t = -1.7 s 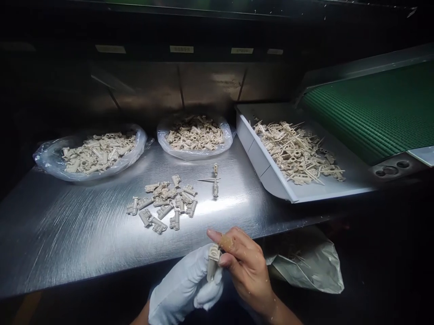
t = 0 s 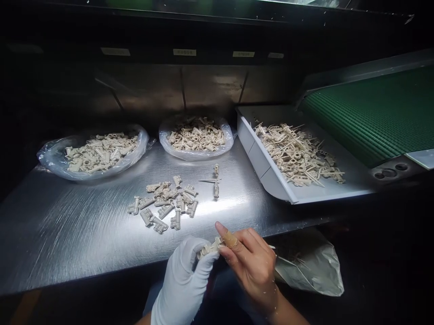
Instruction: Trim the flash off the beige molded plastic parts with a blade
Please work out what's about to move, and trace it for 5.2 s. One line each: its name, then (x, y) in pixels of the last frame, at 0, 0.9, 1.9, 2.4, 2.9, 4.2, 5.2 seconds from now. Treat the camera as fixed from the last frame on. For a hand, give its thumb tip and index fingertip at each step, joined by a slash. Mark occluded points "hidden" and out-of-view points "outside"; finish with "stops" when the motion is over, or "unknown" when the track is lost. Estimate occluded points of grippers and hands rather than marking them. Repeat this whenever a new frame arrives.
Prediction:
beige molded plastic part: (210, 248) (211, 258) (195, 242) (198, 247) (200, 250) (195, 257) (192, 246)
trimming knife with pale handle: (235, 244) (228, 246) (253, 234) (273, 234) (274, 243) (231, 246) (227, 239)
left hand: (210, 250)/(213, 256) (210, 243)/(209, 276) (203, 238)/(211, 238) (207, 245)/(210, 251) (207, 243)/(207, 269) (205, 261)/(204, 267) (194, 243)/(205, 253)
right hand: (224, 246)/(218, 222) (225, 253)/(215, 225) (222, 240)/(212, 217) (229, 240)/(229, 255) (226, 245)/(227, 262) (223, 244)/(224, 251) (222, 241)/(212, 243)

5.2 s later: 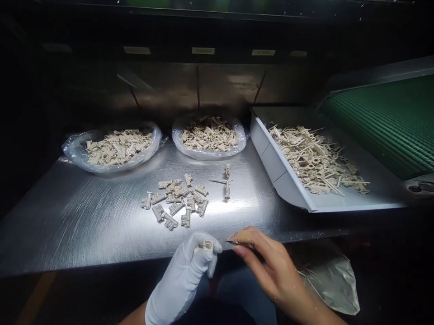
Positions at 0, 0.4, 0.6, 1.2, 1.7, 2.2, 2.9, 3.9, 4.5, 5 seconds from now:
beige molded plastic part: (205, 246) (208, 253) (209, 256) (210, 256) (212, 259) (211, 252) (219, 262) (213, 245) (214, 249) (216, 252)
trimming knife with pale handle: (243, 244) (229, 254) (234, 254) (242, 255) (245, 255) (244, 252) (256, 260) (253, 242) (244, 251) (246, 251)
left hand: (209, 245)/(218, 255) (212, 250)/(212, 268) (215, 254)/(216, 270) (215, 255)/(215, 269) (219, 257)/(216, 274) (215, 250)/(218, 267) (217, 244)/(224, 280) (225, 246)/(217, 253) (219, 248)/(221, 258) (220, 252)/(223, 259)
right hand: (238, 246)/(227, 246) (231, 256)/(216, 240) (230, 255)/(225, 245) (229, 252)/(232, 257) (230, 254)/(237, 261) (228, 249)/(233, 253) (228, 252)/(219, 253) (247, 240)/(232, 233) (232, 252)/(223, 226) (232, 253)/(224, 226)

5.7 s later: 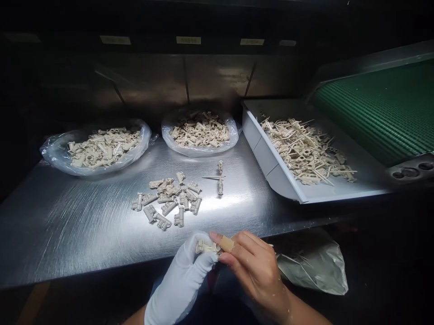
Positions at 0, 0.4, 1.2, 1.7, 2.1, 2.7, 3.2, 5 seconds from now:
beige molded plastic part: (207, 247) (199, 241) (207, 257) (211, 254) (205, 241) (198, 252) (199, 223) hidden
trimming knife with pale handle: (234, 250) (227, 242) (239, 248) (233, 243) (244, 235) (233, 218) (227, 202) (266, 244)
beige plastic runner sprue: (216, 177) (216, 177) (216, 177) (216, 177) (216, 177) (216, 177) (216, 177) (236, 243)
left hand: (215, 246)/(212, 264) (204, 242)/(211, 250) (204, 252)/(211, 265) (207, 249)/(212, 266) (212, 245)/(208, 252) (197, 229)/(200, 271) (193, 230)/(210, 255) unknown
right hand: (224, 256)/(210, 235) (229, 246)/(215, 228) (224, 250)/(225, 258) (220, 245)/(220, 253) (242, 237)/(223, 234) (223, 219)/(220, 215) (197, 213)/(206, 210) (243, 231)/(246, 245)

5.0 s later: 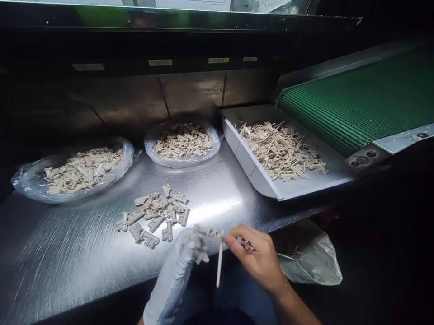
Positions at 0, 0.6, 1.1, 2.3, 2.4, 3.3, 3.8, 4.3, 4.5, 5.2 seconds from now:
trimming knife with pale handle: (246, 245) (239, 258) (362, 279) hidden hidden (230, 255) (232, 253) (234, 253) (232, 254) (223, 256)
beige molded plastic part: hidden (209, 260) (231, 268) hidden hidden (218, 256) (210, 258) (209, 260) (210, 259) (208, 273)
beige plastic runner sprue: (220, 249) (222, 248) (327, 252) hidden hidden hidden hidden hidden hidden hidden
right hand: (224, 235)/(229, 249) (226, 239)/(228, 261) (344, 254)/(343, 252) (218, 263)/(207, 238) (217, 267)/(208, 235) (223, 262)/(214, 234) (222, 257)/(214, 234) (221, 258)/(211, 235) (223, 260)/(213, 231) (218, 265)/(209, 235)

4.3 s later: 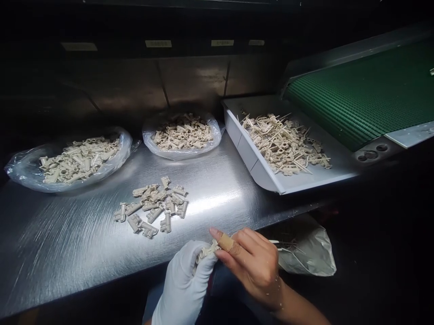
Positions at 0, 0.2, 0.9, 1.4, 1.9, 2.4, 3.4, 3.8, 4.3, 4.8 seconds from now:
trimming knife with pale handle: (234, 246) (231, 247) (222, 249) (219, 241) (225, 252) (232, 253) (223, 255) (230, 254) (228, 252) (227, 250)
beige molded plastic part: (207, 252) (208, 252) (206, 266) (203, 245) (196, 252) (198, 256) (199, 259) (200, 260) (196, 255) (196, 251)
left hand: (211, 249)/(211, 272) (211, 251)/(212, 269) (222, 261)/(206, 280) (203, 236)/(210, 278) (200, 247)/(206, 259) (201, 252)/(200, 271) (200, 254)/(202, 274) (202, 261)/(205, 277) (197, 253)/(204, 268) (199, 246)/(197, 271)
right hand: (219, 250)/(210, 227) (221, 253)/(212, 224) (217, 258)/(208, 228) (222, 243)/(208, 230) (221, 253)/(209, 237) (219, 252)/(223, 253) (218, 257)/(224, 255) (213, 255)/(220, 254) stops

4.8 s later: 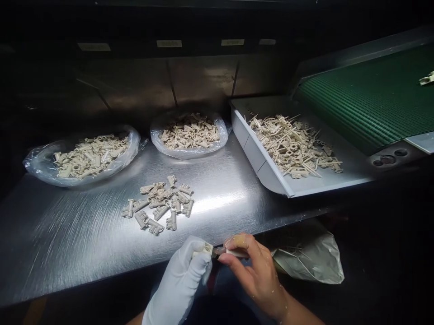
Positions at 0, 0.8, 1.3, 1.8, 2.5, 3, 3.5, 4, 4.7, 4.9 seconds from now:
trimming knife with pale handle: (235, 252) (255, 238) (227, 242) (256, 239) (231, 246) (229, 237) (225, 242) (225, 245) stops
beige molded plastic part: (203, 251) (203, 258) (207, 250) (198, 254) (204, 255) (206, 244) (198, 244) (198, 246) (200, 250) (202, 248)
left hand: (206, 246)/(204, 271) (211, 253)/(205, 270) (209, 245)/(209, 268) (205, 249)/(198, 266) (202, 247)/(206, 268) (218, 246)/(211, 252) (202, 243)/(207, 246) (202, 244)/(208, 252) (204, 248)/(210, 262) (205, 246)/(210, 256)
right hand: (226, 256)/(227, 252) (244, 249)/(224, 246) (217, 254)/(213, 238) (233, 246)/(227, 253) (217, 257)/(219, 242) (218, 240)/(211, 224) (213, 245)/(206, 219) (215, 249)/(204, 229) (212, 251)/(201, 227) (218, 250)/(205, 233)

